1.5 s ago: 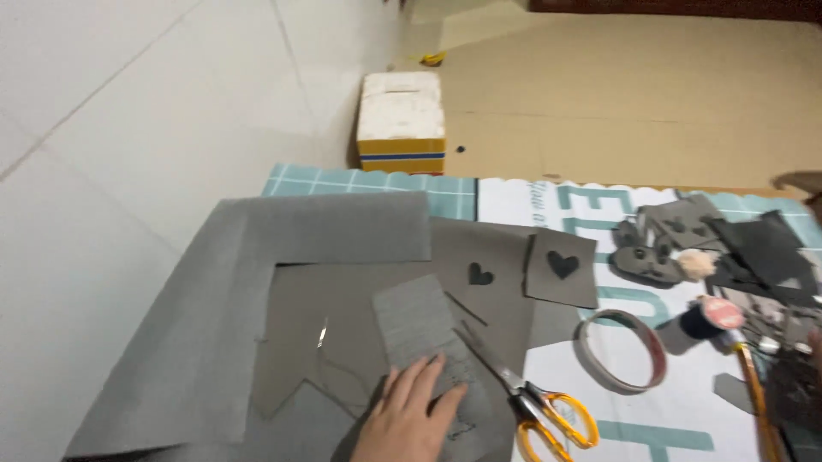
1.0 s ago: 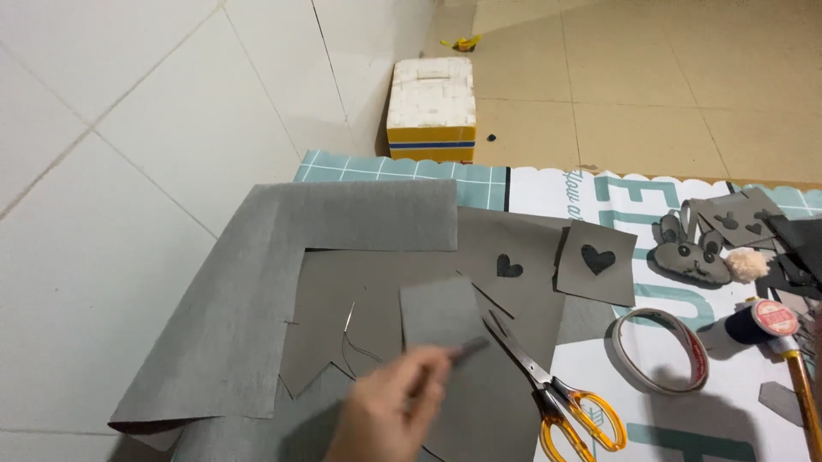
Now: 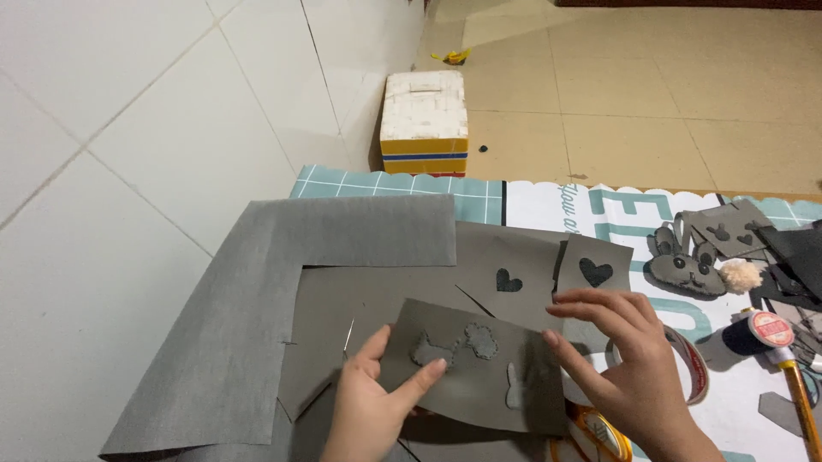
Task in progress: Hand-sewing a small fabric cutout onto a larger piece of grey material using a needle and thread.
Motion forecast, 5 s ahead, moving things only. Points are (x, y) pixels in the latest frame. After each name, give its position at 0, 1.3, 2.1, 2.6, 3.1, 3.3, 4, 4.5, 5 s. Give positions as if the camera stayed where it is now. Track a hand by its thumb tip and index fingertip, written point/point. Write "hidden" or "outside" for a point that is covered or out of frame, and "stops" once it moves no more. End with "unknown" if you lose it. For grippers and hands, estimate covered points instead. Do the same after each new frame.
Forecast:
grey fabric piece with animal cutouts: (475, 368) (498, 363) stops
sewing needle: (349, 335) hidden (468, 357) (386, 316) (350, 306) (351, 312) (386, 344) (387, 342) hidden
left hand: (442, 361)/(412, 324) (360, 332)/(356, 339) (468, 367)/(465, 381) (394, 322)/(409, 319) (358, 318)/(368, 327) (357, 326)/(359, 319) (487, 389)/(483, 384) (483, 379)/(481, 384) (494, 387)/(493, 386)
right hand: (545, 346)/(547, 321) (601, 295)/(578, 295) (462, 388)/(448, 386) (470, 410)/(467, 412) (510, 393)/(504, 395) (508, 392)/(506, 393) (503, 398)/(503, 396) (499, 386)/(496, 367) (499, 372)/(504, 373)

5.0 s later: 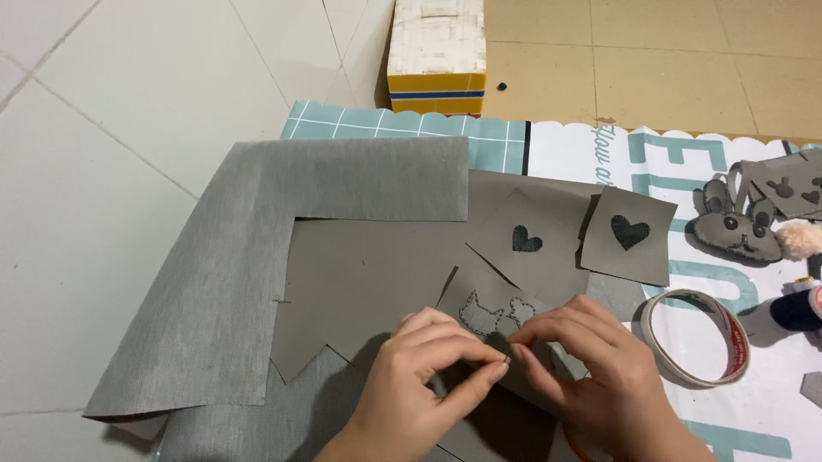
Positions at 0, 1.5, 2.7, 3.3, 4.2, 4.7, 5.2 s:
left hand: (505, 366)/(504, 363) (498, 356)/(497, 360) (508, 389)/(502, 401) (502, 381)/(502, 388) (498, 366)/(501, 362) (497, 364)/(494, 363) (493, 359)/(492, 359)
right hand: (511, 345)/(517, 347) (505, 367)/(505, 354) (512, 384)/(502, 380) (515, 376)/(514, 373) (510, 369)/(511, 365) (511, 361)/(514, 364) (514, 361)/(514, 360)

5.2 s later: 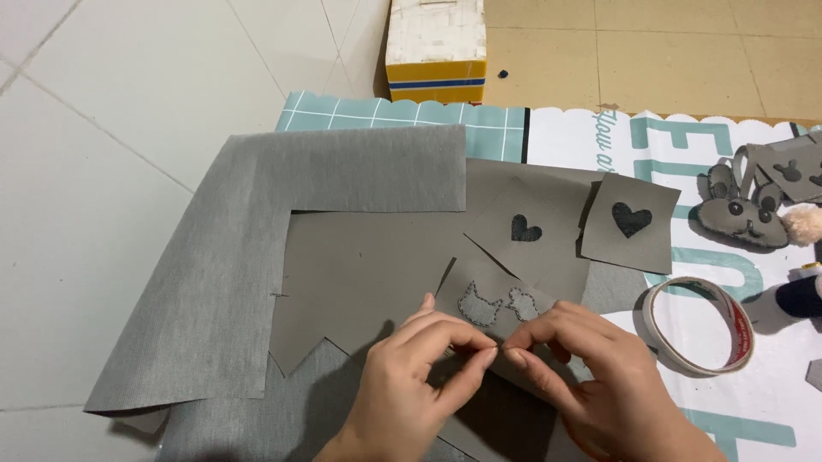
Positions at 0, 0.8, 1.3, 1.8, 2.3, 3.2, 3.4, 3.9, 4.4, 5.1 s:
left hand: (491, 352)/(490, 352) (494, 357)/(496, 354) (497, 353)/(492, 353) (499, 351)/(490, 363) (499, 355)/(495, 364) (485, 330)/(487, 344) (492, 335)/(487, 343) (499, 349)/(496, 351) stops

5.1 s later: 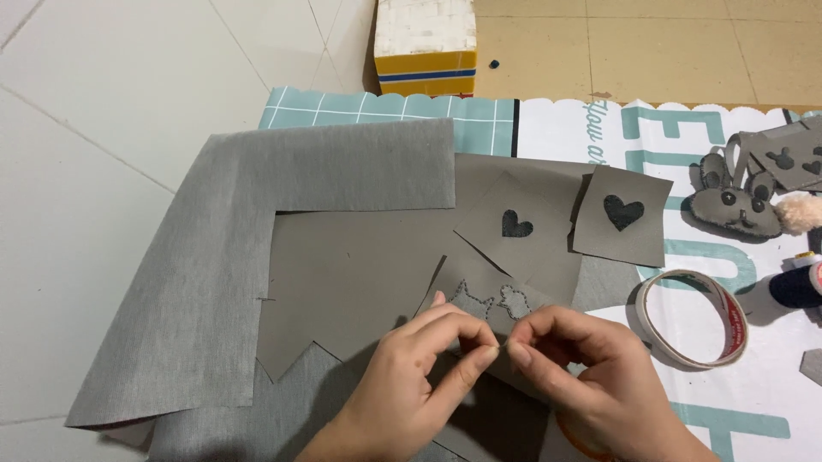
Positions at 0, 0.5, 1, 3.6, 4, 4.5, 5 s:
spool of dark thread: (798, 285) (798, 285) (798, 285) (798, 285) (812, 275) (766, 302) (498, 423)
left hand: (492, 351)/(488, 362) (490, 349)/(488, 361) (489, 342)/(490, 343) (388, 310)/(388, 300) (386, 321)/(394, 315) (452, 359)/(455, 331) outside/(508, 412)
right hand: (513, 348)/(516, 357) (509, 360)/(514, 355) (515, 349)/(519, 353) outside (798, 287)/(803, 251) (812, 326)/(799, 321) (527, 454)/(516, 438)

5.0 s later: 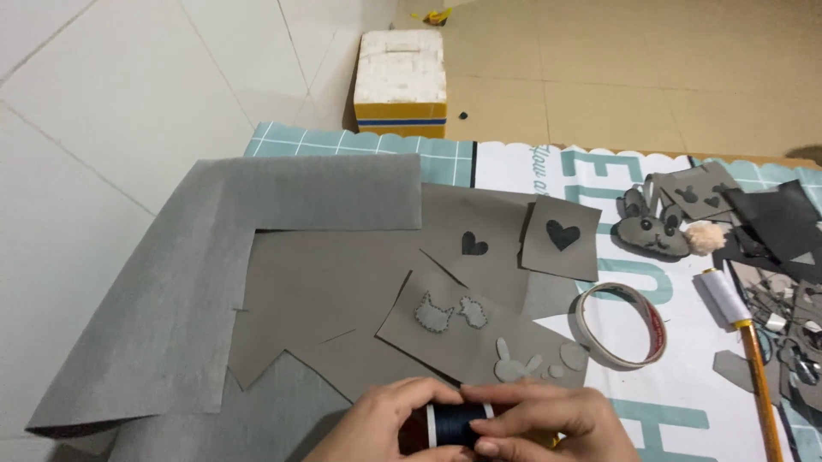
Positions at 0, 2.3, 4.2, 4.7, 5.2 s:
spool of dark thread: (459, 425) (345, 294) (715, 292) stops
left hand: (469, 451)/(467, 410) (333, 329)/(323, 272) (450, 417)/(437, 434) (353, 382)/(367, 372) (343, 333)/(338, 343)
right hand: (481, 442)/(472, 429) (785, 361)/(768, 295) (706, 279)/(743, 307) (721, 300)/(725, 266) (560, 366)/(516, 349)

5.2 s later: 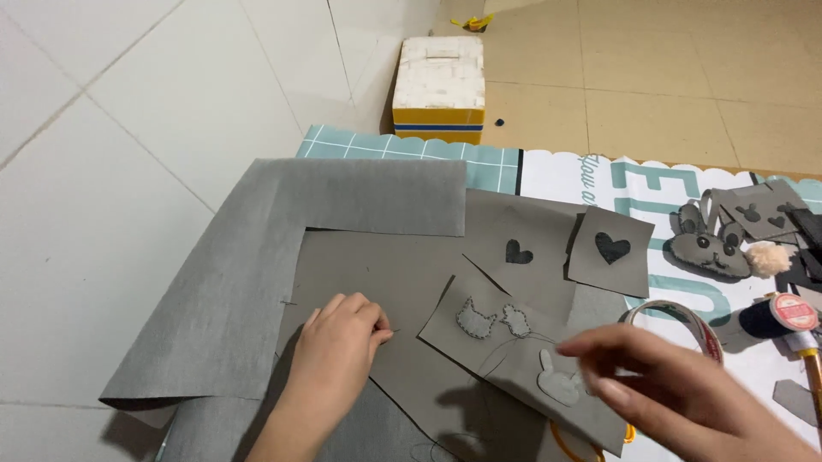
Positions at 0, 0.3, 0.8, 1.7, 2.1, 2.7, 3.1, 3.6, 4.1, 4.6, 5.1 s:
sewing needle: (389, 332) (435, 316) (527, 285) (528, 322) (544, 322) (537, 307) (529, 301) stops
left hand: (386, 330)/(380, 339) (432, 315)/(431, 326) (528, 285)/(529, 300) (534, 309)/(535, 328) (538, 318)/(538, 329) (534, 313)/(542, 310) (527, 305)/(531, 310) (533, 313)/(538, 313) stops
right hand: (610, 378)/(562, 359) (537, 350)/(510, 348) (531, 314)/(524, 325) (554, 309)/(543, 302) (554, 307)/(542, 300) (551, 310)/(545, 296) (539, 307)/(535, 297) (543, 300)/(547, 307) (553, 292)/(545, 302) (550, 295)/(543, 306) (541, 306)/(537, 306)

